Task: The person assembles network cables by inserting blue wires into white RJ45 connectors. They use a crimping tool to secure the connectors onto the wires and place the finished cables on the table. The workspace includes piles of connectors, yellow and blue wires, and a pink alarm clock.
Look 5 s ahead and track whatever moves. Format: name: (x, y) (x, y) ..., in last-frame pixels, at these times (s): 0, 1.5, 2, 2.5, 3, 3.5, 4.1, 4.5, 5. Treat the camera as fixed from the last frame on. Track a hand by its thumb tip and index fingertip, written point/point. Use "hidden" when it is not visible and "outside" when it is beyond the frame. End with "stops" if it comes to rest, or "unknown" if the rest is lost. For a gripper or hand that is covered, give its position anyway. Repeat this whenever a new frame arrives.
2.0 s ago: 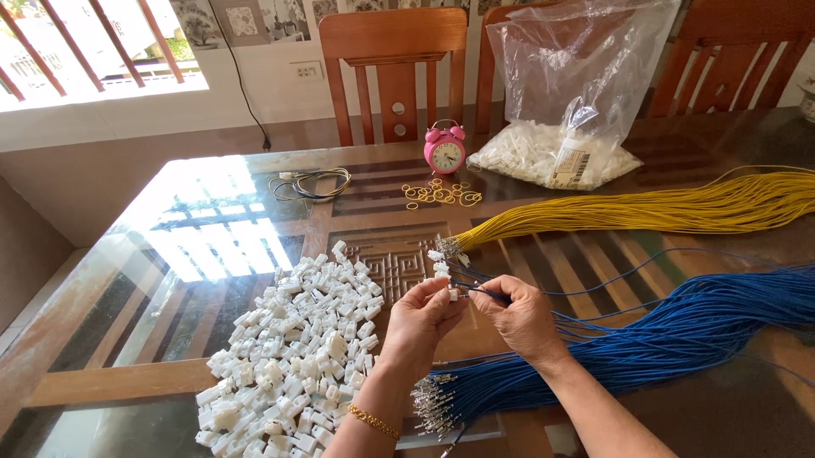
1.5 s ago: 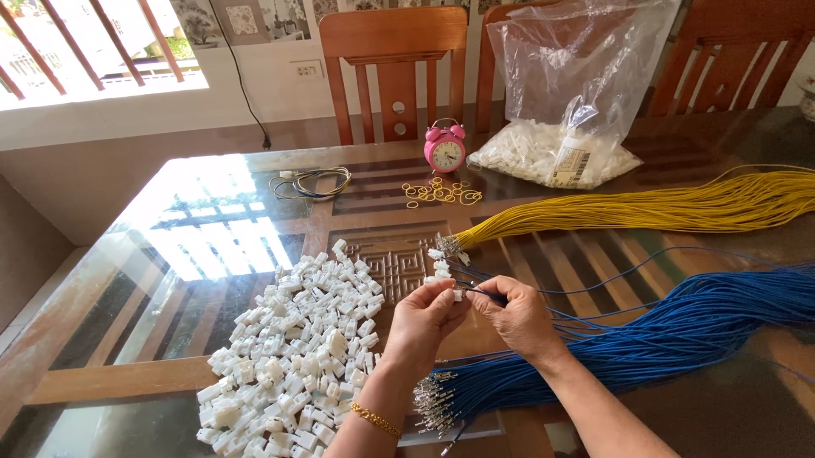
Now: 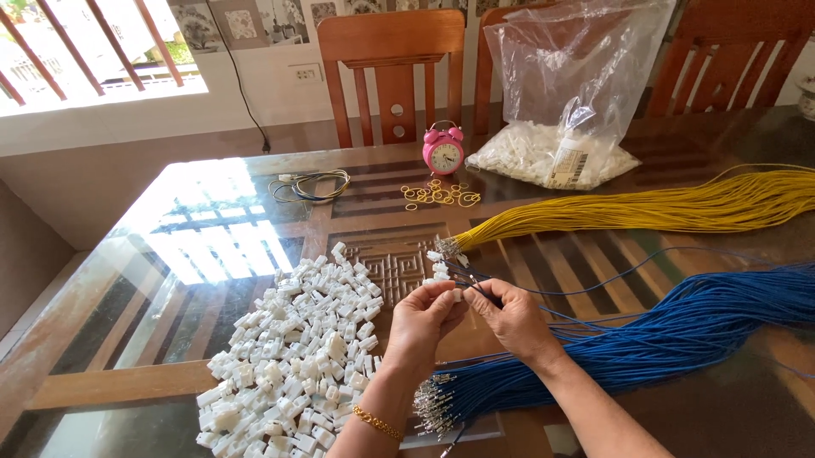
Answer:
white plastic connector: (457, 294) (425, 282) stops
white plastic connector: hidden hidden hidden hidden (423, 283) (432, 290) (439, 294) stops
blue wire: (490, 298) (462, 284) (462, 284) (462, 284) hidden hidden hidden hidden hidden
blue wire: hidden (481, 286) (471, 303) (477, 297) (487, 292) (484, 287) (484, 291) stops
left hand: (452, 292)/(454, 285) outside/(417, 386) (397, 370)/(402, 337) (392, 350)/(391, 343) (425, 284)/(425, 268) (432, 293)/(433, 277) (436, 294)/(440, 283) stops
right hand: (467, 296)/(464, 300) (473, 293)/(471, 297) (457, 311)/(451, 304) (462, 304)/(455, 298) (465, 289)/(465, 291) (465, 289)/(464, 289) (470, 292)/(471, 292) (470, 295)/(470, 297) (471, 299)/(471, 302)

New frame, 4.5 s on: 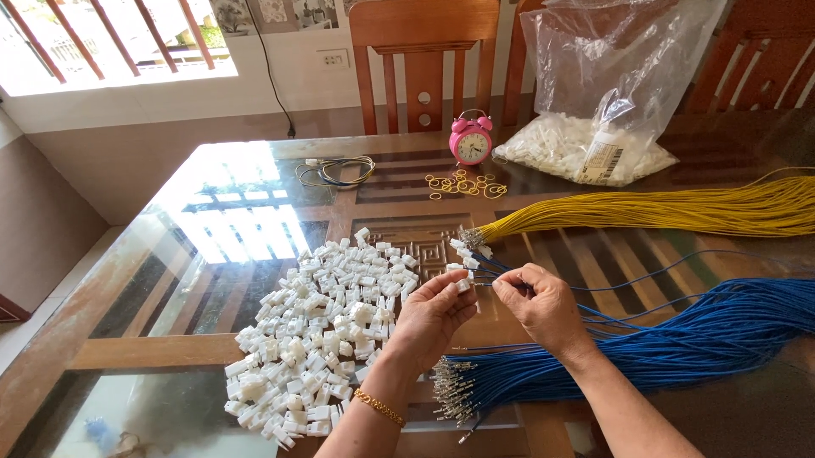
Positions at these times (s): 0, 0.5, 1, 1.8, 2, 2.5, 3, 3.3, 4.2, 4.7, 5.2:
white plastic connector: (463, 285) (464, 287) (467, 288) (473, 293) (473, 294) (470, 279) (455, 267) stops
blue wire: (509, 286) (510, 288) (510, 292) (510, 294) (509, 293) (504, 285) (488, 271) (488, 271) hidden hidden hidden
left hand: (456, 285)/(466, 271) (456, 287)/(467, 272) (461, 288)/(465, 272) (470, 293)/(475, 281) (471, 292)/(476, 280) (465, 287)/(467, 275) (418, 271)/(420, 252) (416, 320)/(419, 307) (453, 281)/(454, 269) stops
right hand: (496, 286)/(496, 288) (497, 290)/(497, 293) (493, 294)/(492, 296) (487, 296)/(489, 298) (487, 296)/(488, 296) (491, 282)/(486, 284) (493, 289)/(488, 294) stops

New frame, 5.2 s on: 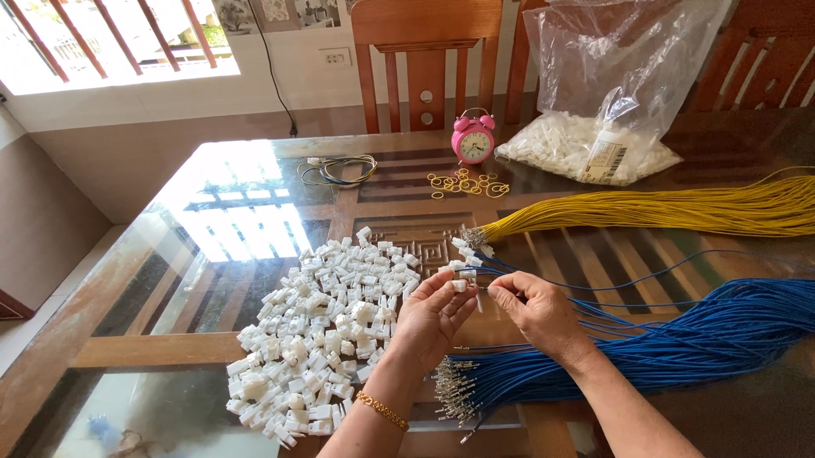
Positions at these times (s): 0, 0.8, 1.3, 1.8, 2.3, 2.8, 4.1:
white plastic connector: (458, 285) (464, 285) (470, 289) (471, 290) (473, 289) (475, 291) (482, 284)
left hand: (451, 283)/(451, 272) (458, 283)/(457, 273) (468, 288)/(464, 277) (470, 289)/(467, 277) (472, 288)/(470, 276) (471, 291)/(467, 271) (445, 279)/(442, 269)
right hand: (491, 288)/(486, 291) (491, 294)/(489, 299) (493, 296)/(490, 302) (490, 296)/(488, 303) (484, 297)/(484, 304) (487, 292)/(487, 297) (475, 344)/(488, 347)

